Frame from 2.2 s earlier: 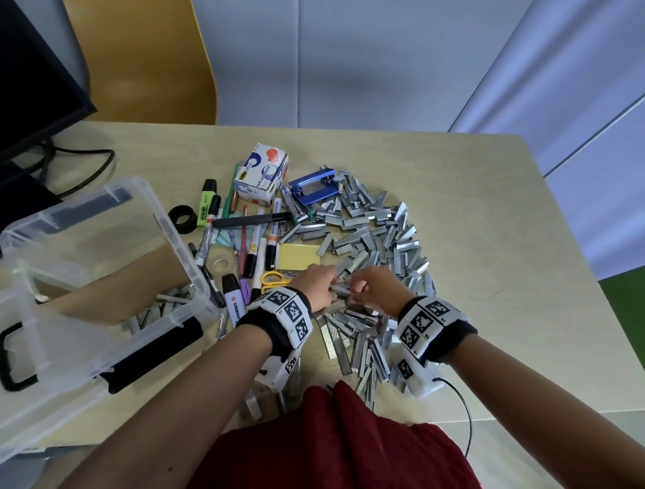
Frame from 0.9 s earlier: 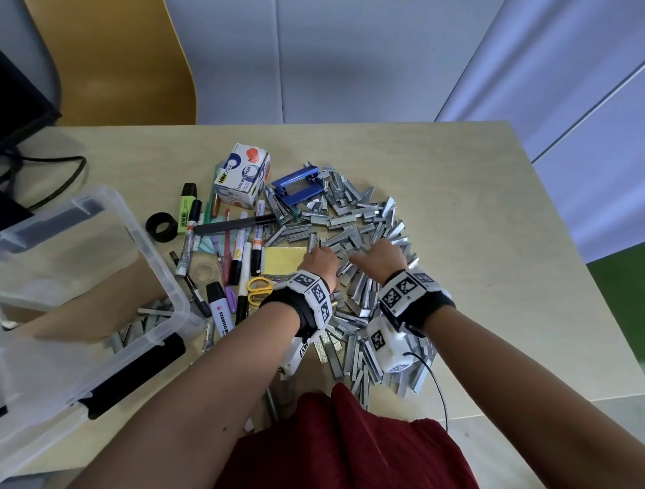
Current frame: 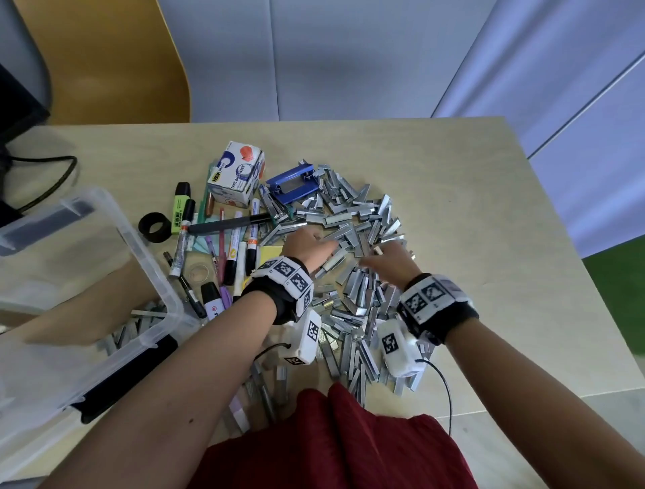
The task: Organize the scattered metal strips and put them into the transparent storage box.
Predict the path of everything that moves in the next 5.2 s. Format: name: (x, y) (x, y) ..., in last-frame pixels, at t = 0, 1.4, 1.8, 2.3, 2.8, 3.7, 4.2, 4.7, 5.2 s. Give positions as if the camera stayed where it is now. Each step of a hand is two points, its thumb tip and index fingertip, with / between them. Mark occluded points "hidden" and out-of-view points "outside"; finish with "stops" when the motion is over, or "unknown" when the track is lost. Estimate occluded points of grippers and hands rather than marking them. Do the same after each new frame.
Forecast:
first bunch of staple strips: hidden (117, 249) (63, 335) (130, 324) hidden hidden hidden hidden hidden
second bunch of staple strips: (377, 251) (215, 258) (113, 271) hidden hidden hidden hidden hidden hidden
left hand: (332, 244)/(322, 246) (119, 221)/(116, 261) (78, 325)/(56, 337) (117, 328)/(119, 317) (116, 311)/(127, 301) (280, 319)/(292, 313) (290, 323)/(303, 312) (283, 291)/(294, 297) (300, 301)/(303, 311)
right hand: (359, 261)/(370, 266) (185, 247)/(173, 252) (112, 290)/(100, 271) (150, 273)/(132, 271) (164, 291)/(176, 299) (317, 337)/(319, 320) (328, 296)/(327, 296) (333, 273)/(334, 271) (315, 292)/(313, 292)

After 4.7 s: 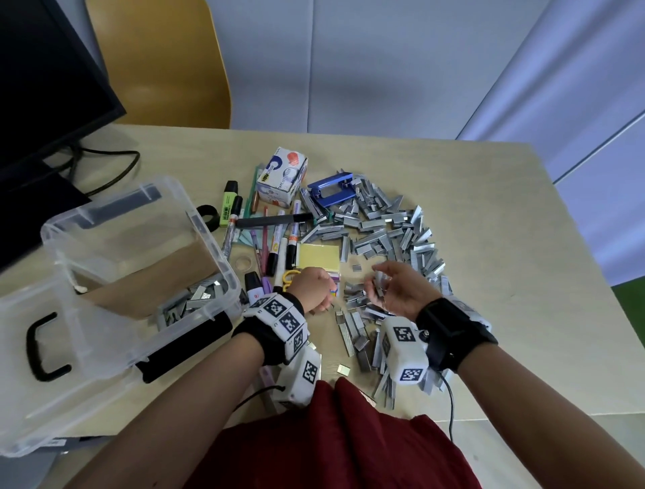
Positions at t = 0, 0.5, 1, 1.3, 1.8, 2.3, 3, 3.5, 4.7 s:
fourth bunch of staple strips: (379, 284) (380, 284) (381, 284) (387, 279) (367, 287) (349, 270) hidden hidden (200, 270)
left hand: (322, 285)/(333, 290) (338, 295)/(341, 304) (350, 313)/(348, 289) (338, 303)/(347, 292) (329, 278)/(338, 293) (319, 256)/(339, 279) (326, 262)/(333, 286) (327, 273)/(342, 283) (145, 289)/(149, 297)
right hand: (371, 271)/(372, 269) (350, 290)/(348, 289) (373, 269)/(374, 272) (377, 263)/(368, 263) (354, 293)/(355, 293) (351, 274)/(353, 278) (361, 285)/(358, 274) (356, 285)/(363, 283) (181, 268)/(170, 274)

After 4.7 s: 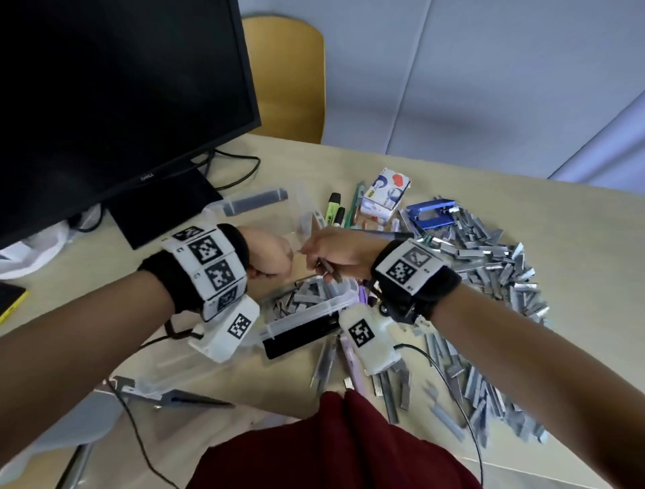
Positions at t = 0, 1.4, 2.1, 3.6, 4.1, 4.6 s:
left hand: (279, 275)/(278, 283) (413, 331)/(415, 322) (430, 321)/(437, 316) (408, 289)/(431, 295) (406, 293)/(420, 300) (406, 292)/(417, 299)
right hand: (311, 263)/(305, 266) (454, 344)/(454, 337) (446, 332)/(450, 321) (441, 302)/(436, 302) (423, 297)/(424, 292) (437, 291)/(431, 292)

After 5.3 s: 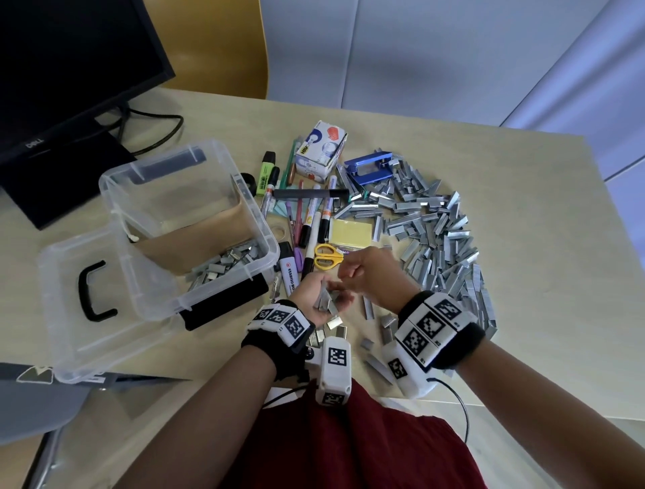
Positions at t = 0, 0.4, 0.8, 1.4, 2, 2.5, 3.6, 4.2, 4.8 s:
fifth bunch of staple strips: (324, 299) (313, 302) (304, 311) (315, 309) (330, 306) (326, 305) (316, 300) (294, 238) (149, 234)
silver staple strip: (368, 308) (368, 308) (368, 308) (368, 308) (368, 308) (368, 308) (365, 290) (327, 212) hidden
left hand: (331, 278)/(347, 286) (319, 280)/(331, 289) (307, 287)/(324, 297) (323, 288)/(323, 294) (338, 288)/(339, 294) (333, 287)/(334, 293) (324, 279)/(324, 288) (320, 201)/(311, 219) (185, 213)/(169, 222)
right hand: (344, 281)/(339, 279) (353, 277)/(344, 273) (353, 280)/(346, 284) (385, 275)/(380, 276) (386, 312)/(381, 316) (374, 315)/(379, 314) (360, 287)/(368, 297) (329, 210)/(326, 224) (232, 244)/(213, 236)

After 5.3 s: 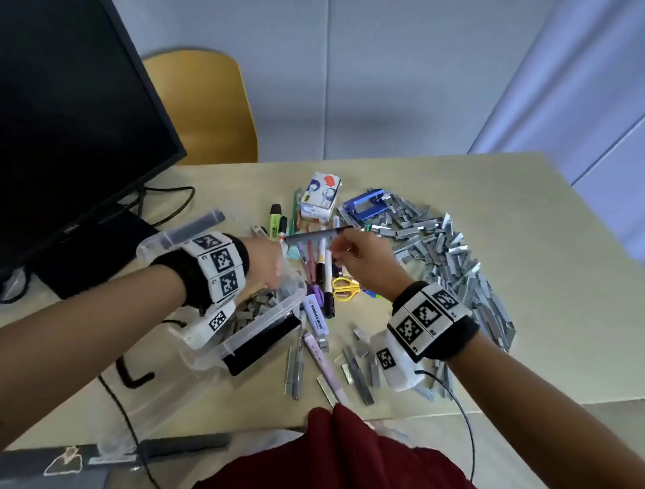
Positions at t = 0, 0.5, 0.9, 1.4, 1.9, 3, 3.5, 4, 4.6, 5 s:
fifth bunch of staple strips: (233, 296) (261, 304) hidden hidden hidden hidden hidden hidden hidden hidden
sixth bunch of staple strips: hidden hidden hidden hidden hidden hidden hidden (349, 302) (330, 335) (331, 334)
left hand: (280, 283)/(267, 285) (271, 300)/(278, 295) (333, 254)/(320, 264) (366, 321)/(367, 322) (359, 319)/(362, 317) (356, 339)/(338, 339) (358, 302)/(357, 316) (350, 279)/(362, 283) (336, 315)/(338, 326) (333, 317)/(341, 326)
right hand: (343, 248)/(332, 251) (366, 275)/(356, 277) (384, 309)/(374, 307) (398, 321)/(391, 326) (388, 323)/(387, 323) (369, 326)/(375, 327) (385, 291)/(398, 288) (362, 275)/(354, 280) (359, 284)/(347, 283) (362, 274)/(355, 275)

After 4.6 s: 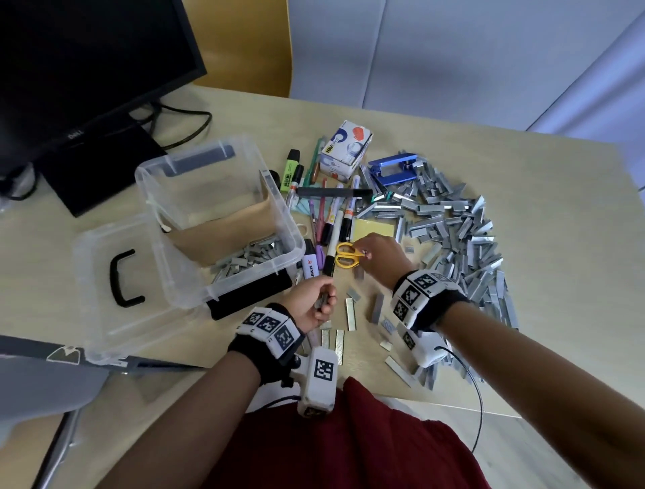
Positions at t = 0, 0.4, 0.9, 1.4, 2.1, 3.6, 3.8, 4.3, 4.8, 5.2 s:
sixth bunch of staple strips: (321, 299) (323, 299) (330, 290) (330, 298) (318, 301) (320, 307) (312, 309) (309, 309) (313, 311) hidden
left hand: (332, 280)/(331, 293) (329, 283)/(334, 294) (335, 269)/(340, 282) (333, 283)/(345, 293) (322, 283)/(327, 292) (328, 282)/(335, 290) (320, 287)/(319, 299) (310, 284)/(323, 294) (327, 284)/(321, 308) (355, 233)/(339, 275)
right hand: (364, 254)/(352, 250) (369, 244)/(362, 244) (364, 253)/(358, 258) (361, 269)/(357, 262) (358, 296)/(346, 297) (325, 297)/(325, 293) (350, 283)/(351, 283) (318, 292)/(333, 277) (348, 305)/(354, 305) (341, 330)/(348, 319)

